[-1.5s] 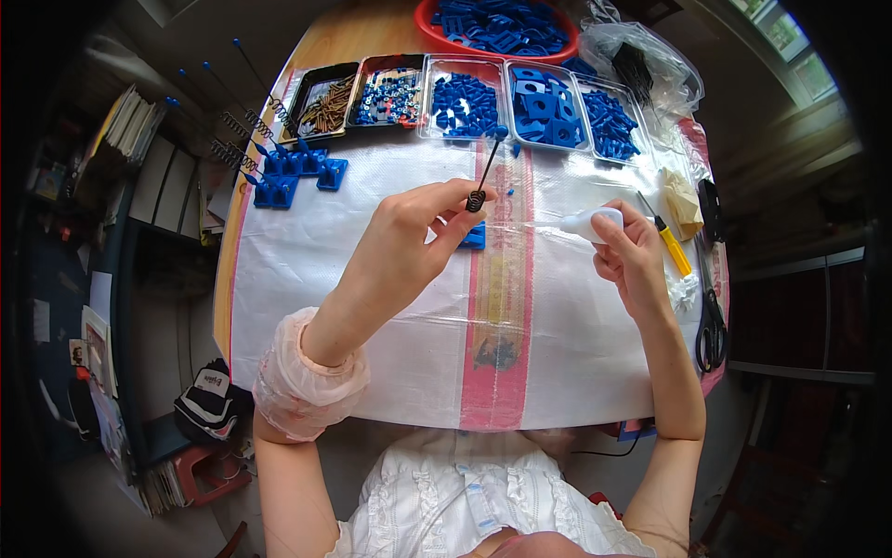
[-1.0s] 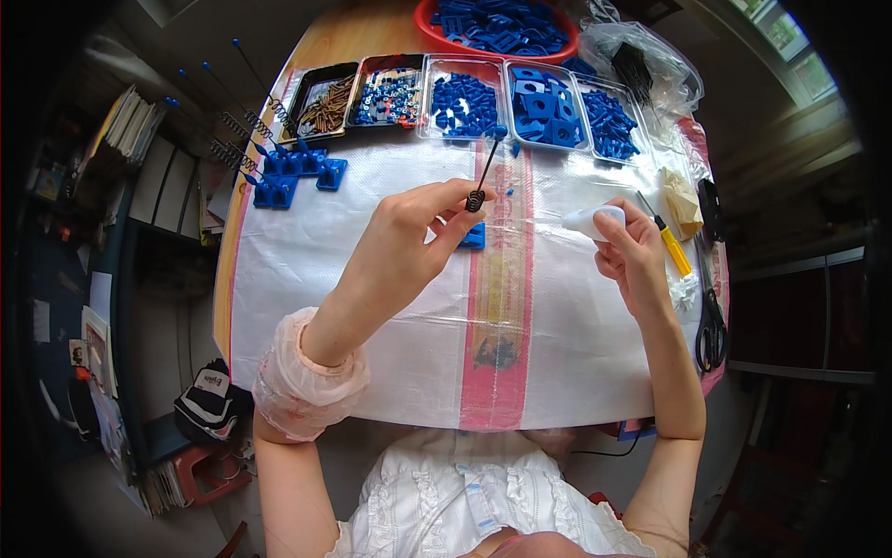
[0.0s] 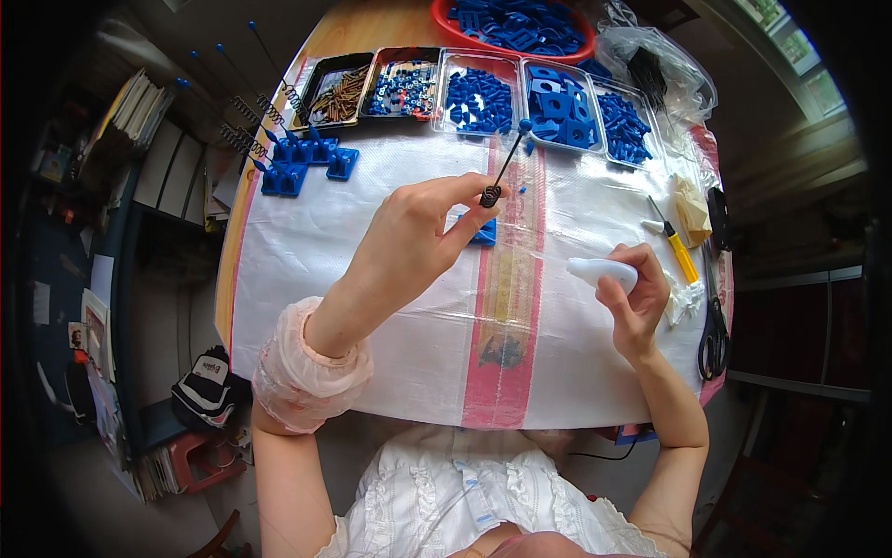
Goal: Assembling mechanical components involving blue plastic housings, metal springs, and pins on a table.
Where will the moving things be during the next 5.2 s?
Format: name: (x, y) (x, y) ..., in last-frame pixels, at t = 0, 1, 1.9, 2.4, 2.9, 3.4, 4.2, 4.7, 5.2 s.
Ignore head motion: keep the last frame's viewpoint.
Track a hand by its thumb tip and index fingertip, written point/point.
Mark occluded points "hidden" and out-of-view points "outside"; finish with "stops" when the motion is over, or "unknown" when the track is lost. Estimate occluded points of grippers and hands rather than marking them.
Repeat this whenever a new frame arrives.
white glue bottle: (605, 273) (597, 273) (609, 263) (646, 209) (652, 200) (612, 224) (595, 223) stops
right hand: (598, 277)/(609, 265) (585, 276)/(601, 265) (600, 265)/(614, 257) (660, 213)/(646, 208) (662, 211)/(651, 195) (622, 212)/(605, 210) (599, 208)/(581, 210) stops

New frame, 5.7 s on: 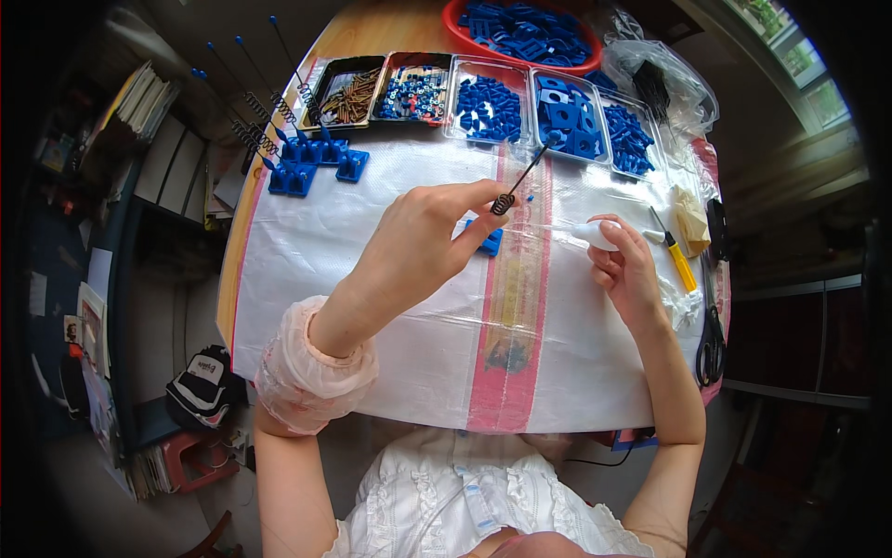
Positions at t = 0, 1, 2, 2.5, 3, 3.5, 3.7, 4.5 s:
white glue bottle: (602, 234) (601, 233) (600, 232) (601, 232) (601, 232) (637, 215) (664, 207) (641, 202)
right hand: (604, 223)/(592, 224) (605, 222)/(590, 222) (601, 220)/(591, 220) (604, 221)/(592, 220) (604, 222)/(592, 221) (648, 213)/(635, 202) (661, 213)/(661, 199) (622, 210)/(631, 194)

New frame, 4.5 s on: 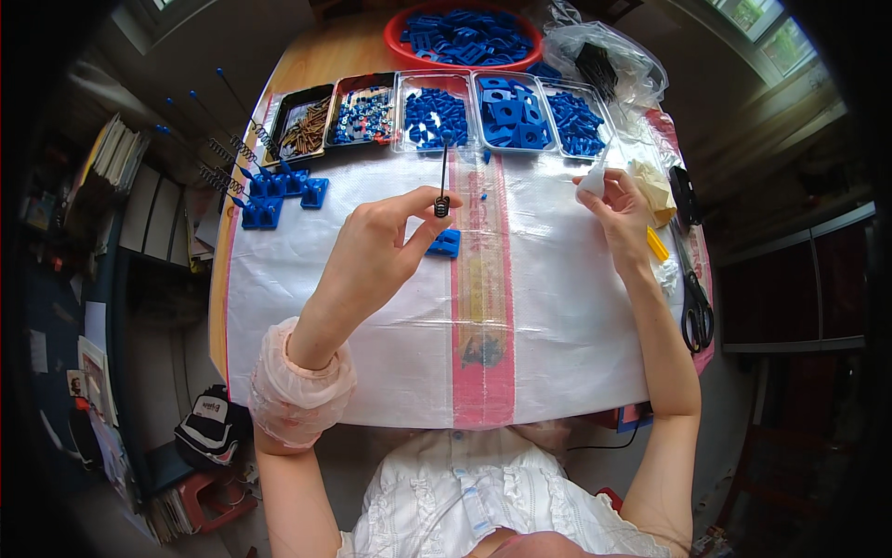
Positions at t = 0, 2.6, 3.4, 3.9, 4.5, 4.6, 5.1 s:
black spring rod with blue tips: (442, 201) (460, 199) (465, 194) (471, 196) (473, 197) (482, 195) (508, 209)
white glue bottle: (594, 181) (575, 193) (575, 193) (575, 193) (575, 193) (575, 193) hidden
left hand: (447, 222)/(453, 205) (452, 219)/(461, 201) (444, 217)/(445, 204) (448, 219)/(444, 210) (453, 229)/(443, 207) (438, 236)/(430, 206) (451, 258)/(449, 236)

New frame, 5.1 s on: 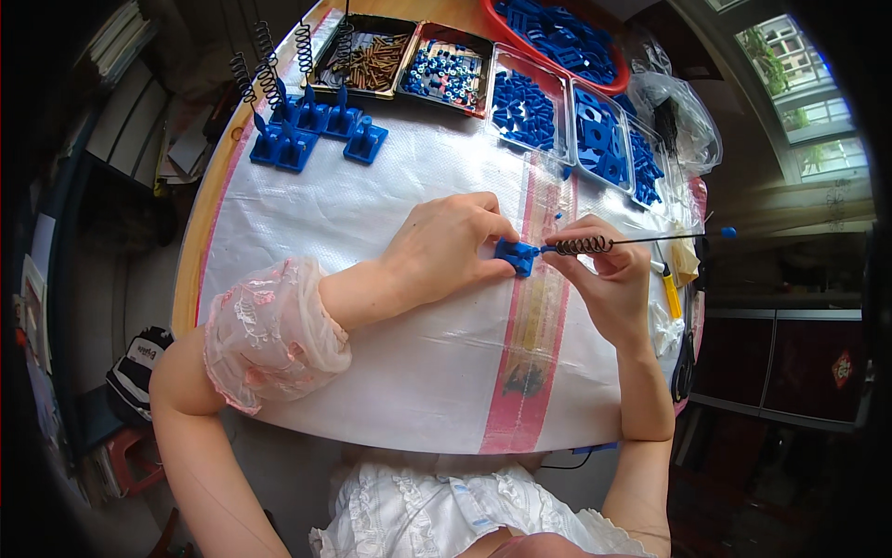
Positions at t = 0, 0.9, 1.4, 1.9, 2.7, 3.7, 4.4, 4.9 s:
black spring rod with blue tips: (599, 244) (615, 253) (615, 255) stops

